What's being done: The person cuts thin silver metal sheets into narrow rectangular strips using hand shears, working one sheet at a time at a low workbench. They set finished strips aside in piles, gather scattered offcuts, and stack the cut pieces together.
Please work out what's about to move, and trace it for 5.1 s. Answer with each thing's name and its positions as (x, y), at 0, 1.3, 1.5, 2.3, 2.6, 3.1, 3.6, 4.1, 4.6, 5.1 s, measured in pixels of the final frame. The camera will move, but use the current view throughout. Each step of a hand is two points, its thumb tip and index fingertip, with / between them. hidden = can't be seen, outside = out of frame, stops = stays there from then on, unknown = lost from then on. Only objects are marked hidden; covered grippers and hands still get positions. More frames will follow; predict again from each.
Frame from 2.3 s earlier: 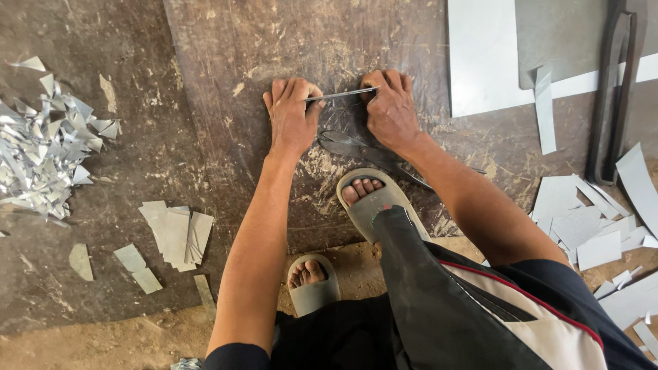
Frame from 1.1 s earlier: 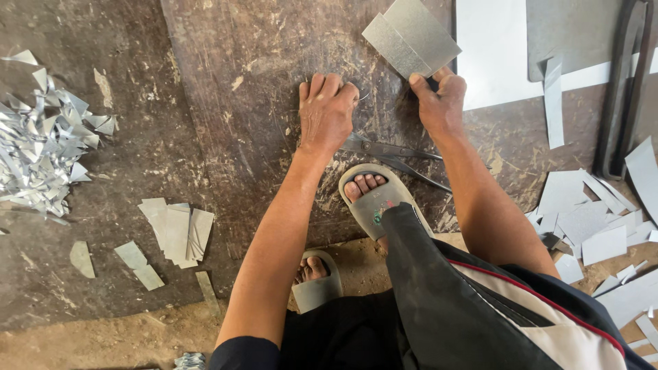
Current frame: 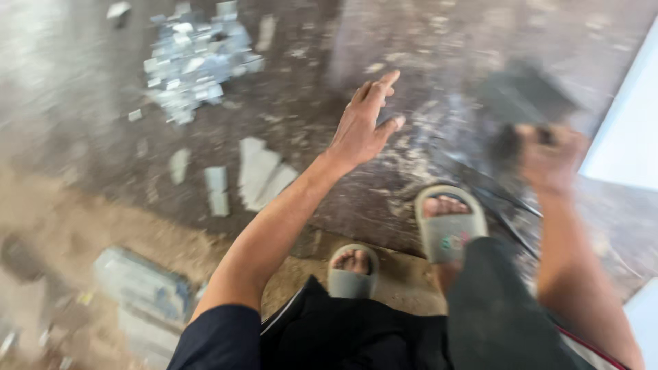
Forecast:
dark metal hand shears: (485, 193) (485, 193) (485, 193) (485, 193) (485, 193) (486, 187) (501, 200) (496, 177) (484, 73) (472, 64)
stacked thin silver metal sheets: (526, 95) (468, 113) (470, 106) (486, 89) (488, 89) (405, 84) (408, 82) (426, 52) outside outside
small rectangular silver metal strip: hidden hidden hidden (467, 99) (464, 104) (386, 95) (393, 96) (407, 65) outside outside
left hand: (390, 122)/(386, 79) (433, 109)/(436, 101) (435, 104)/(435, 94) (439, 103)/(426, 67) (460, 117)/(461, 122) (384, 101)/(386, 109) (391, 99)/(392, 104) (406, 69)/(407, 72) outside outside
right hand: (516, 127)/(529, 126) (500, 130)/(491, 128) (499, 125)/(498, 140) (485, 130)/(487, 130) (475, 140)/(474, 134) (504, 237)/(525, 229) (526, 259)/(544, 268) (517, 233)/(514, 229) (480, 137)/(471, 134) (466, 130)/(459, 134)

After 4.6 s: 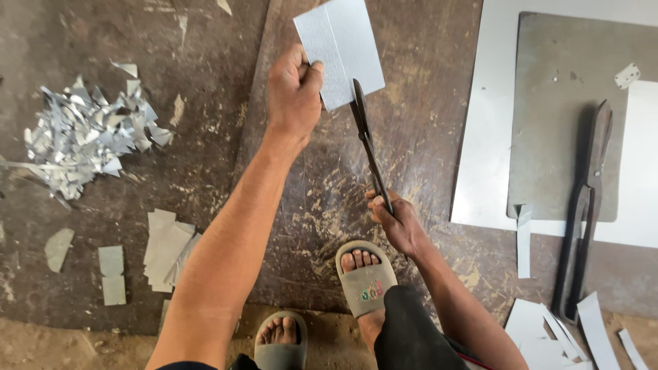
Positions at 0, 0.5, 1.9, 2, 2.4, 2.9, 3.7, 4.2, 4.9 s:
dark metal hand shears: (370, 149) (362, 142) (348, 136) (350, 136) (347, 136) (345, 138) (342, 157) (351, 211) (351, 211)
stacked thin silver metal sheets: (342, 51) (345, 51) (339, 72) (340, 74) (340, 94) (341, 113) (337, 129) (341, 131) (367, 139)
small rectangular silver metal strip: (322, 58) (322, 58) (317, 80) (318, 82) (320, 103) (322, 123) (316, 134) (211, 203) (282, 195)
left hand: (322, 64)/(324, 67) (320, 67)/(321, 71) (317, 85)/(317, 91) (315, 89)/(316, 96) (318, 107)/(319, 113) (321, 126)/(319, 133) (315, 133)/(317, 133) (205, 208)/(212, 198) (137, 246)/(137, 245)
right hand: (376, 197)/(369, 194) (365, 191)/(361, 194) (351, 181)/(351, 195) (353, 182)/(351, 196) (348, 183)/(350, 203) (347, 188)/(349, 202) (336, 181)/(351, 203) (354, 181)/(380, 192) (359, 149)/(368, 137)

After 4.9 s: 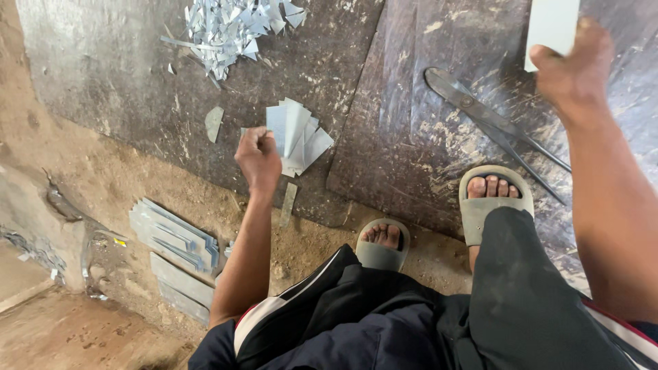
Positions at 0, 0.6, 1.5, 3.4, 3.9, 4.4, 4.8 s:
dark metal hand shears: (496, 121) (496, 121) (496, 121) (496, 121) (496, 121) (508, 136) (502, 148)
stacked thin silver metal sheets: (552, 26) (499, 101) (542, 74) hidden (592, 81) (465, 60) (471, 70)
small rectangular silver metal strip: (408, 99) (484, 99) hidden hidden hidden (455, 64) (465, 73)
left hand: (268, 133)/(268, 132) (483, 84)/(476, 47) (488, 70)/(503, 59) (604, 47)/outside (586, 90)/(577, 76) (452, 67)/(453, 72) (458, 75)/(461, 76)
right hand: (532, 42)/(553, 24) (517, 120)/(505, 108) (573, 99)/(605, 68) (577, 96)/(579, 100) (590, 115)/(586, 128) (542, 194)/(567, 188) (536, 200)/(538, 194)

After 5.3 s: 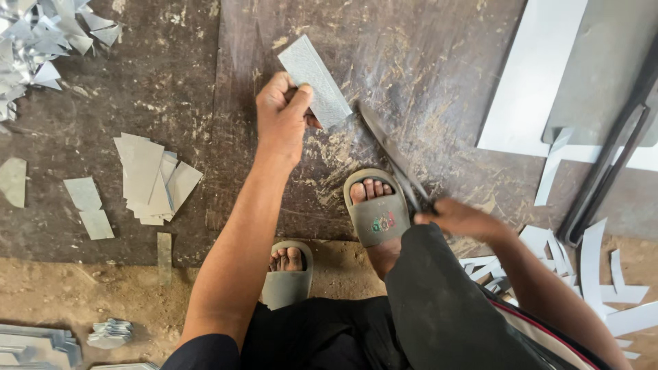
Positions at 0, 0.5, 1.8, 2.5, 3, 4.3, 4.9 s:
dark metal hand shears: (396, 164) (403, 166) (415, 111) (413, 103) (403, 97) (391, 95) (388, 156)
stacked thin silver metal sheets: (316, 82) (334, 93) outside outside (385, 16) (371, 78) (164, 188)
small rectangular silver metal strip: (314, 84) (331, 94) outside outside (380, 17) (368, 79) (164, 188)
left hand: (308, 84)/(310, 87) (326, 95)/(329, 97) (373, 6)/(367, 16) (376, 12)/(365, 22) (374, 21)/(360, 36) (364, 76)/(367, 80) (157, 190)/(154, 186)
right hand: (419, 219)/(432, 227) (417, 237)/(422, 236) (412, 172)/(406, 162) (410, 161)/(408, 173) (400, 158)/(404, 183) (391, 156)/(401, 177) (422, 176)/(434, 159)

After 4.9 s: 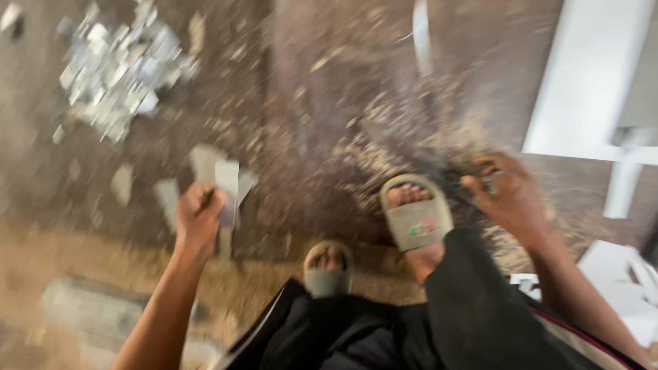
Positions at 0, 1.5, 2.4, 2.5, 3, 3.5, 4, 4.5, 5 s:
small rectangular silver metal strip: (227, 191) (470, 155) (478, 156) (479, 155) (455, 164) (369, 157) (269, 185) (242, 203) (255, 193)
thin curled metal offcuts: (422, 37) (422, 37) (202, 34) (123, 32) hidden hidden hidden hidden hidden
left hand: (222, 193)/(220, 189) (379, 43)/(383, 38) (219, 40)/(210, 50) (154, 37)/(144, 42) (418, 168)/(419, 123) (371, 156)/(371, 142) (271, 181)/(265, 187) (244, 191)/(242, 199) (269, 177)/(253, 189)
right hand: (467, 182)/(480, 165) (473, 139)/(473, 138) (480, 144)/(482, 152) (481, 142)/(484, 148) (467, 155)/(463, 160) (457, 177)/(441, 183) (482, 212)/(478, 210) (612, 263)/(621, 270) (518, 304)/(521, 316)

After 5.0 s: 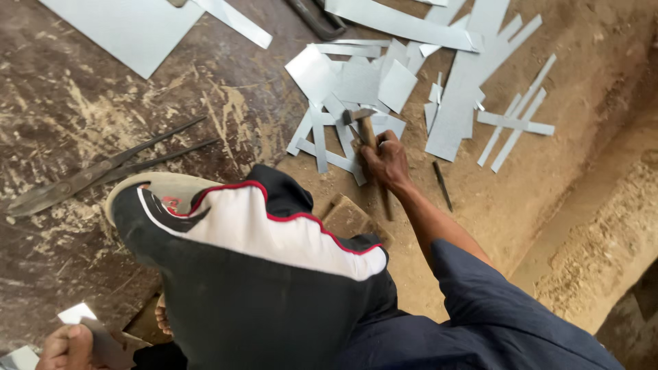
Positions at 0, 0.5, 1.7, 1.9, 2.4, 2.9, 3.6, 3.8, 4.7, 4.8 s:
small rectangular silver metal strip: (93, 330) (87, 308) (89, 324) (85, 325) (74, 338) (78, 340) (90, 352) (93, 354) (107, 282) (48, 277)
wooden-handled hammer: (373, 149) (407, 185) (407, 185) (407, 185) (407, 185) (407, 185) hidden hidden hidden hidden
squarish silver metal piece: hidden hidden (362, 115) (396, 112) (403, 102) (402, 99) (389, 78) (391, 76) hidden hidden
flat silver scrap pieces: hidden (394, 85) (389, 116) (421, 114) (421, 131) (421, 131) (421, 131) (421, 131) hidden hidden
long wide silver metal strip: (432, 29) (432, 29) (432, 29) (432, 29) (432, 29) (432, 29) (432, 29) (439, 16) (230, 16) (126, 78)
left hand: (83, 309)/(90, 329) (83, 274)/(87, 301) (74, 302)/(85, 320) (84, 299)/(89, 320) (81, 302)/(87, 321) (77, 310)/(86, 329) (75, 334)/(92, 348) (78, 345)/(97, 350) (97, 291)/(53, 276) (38, 286)/outside
right hand: (359, 147)/(373, 149) (407, 131)/(421, 126) (383, 108)/(390, 104) (418, 107)/(428, 102) (398, 86)/(418, 70) (409, 78)/(418, 81) (387, 40)/(432, 47) (397, 33)/(411, 41) (309, 94)/(308, 98) (245, 102)/(248, 104)

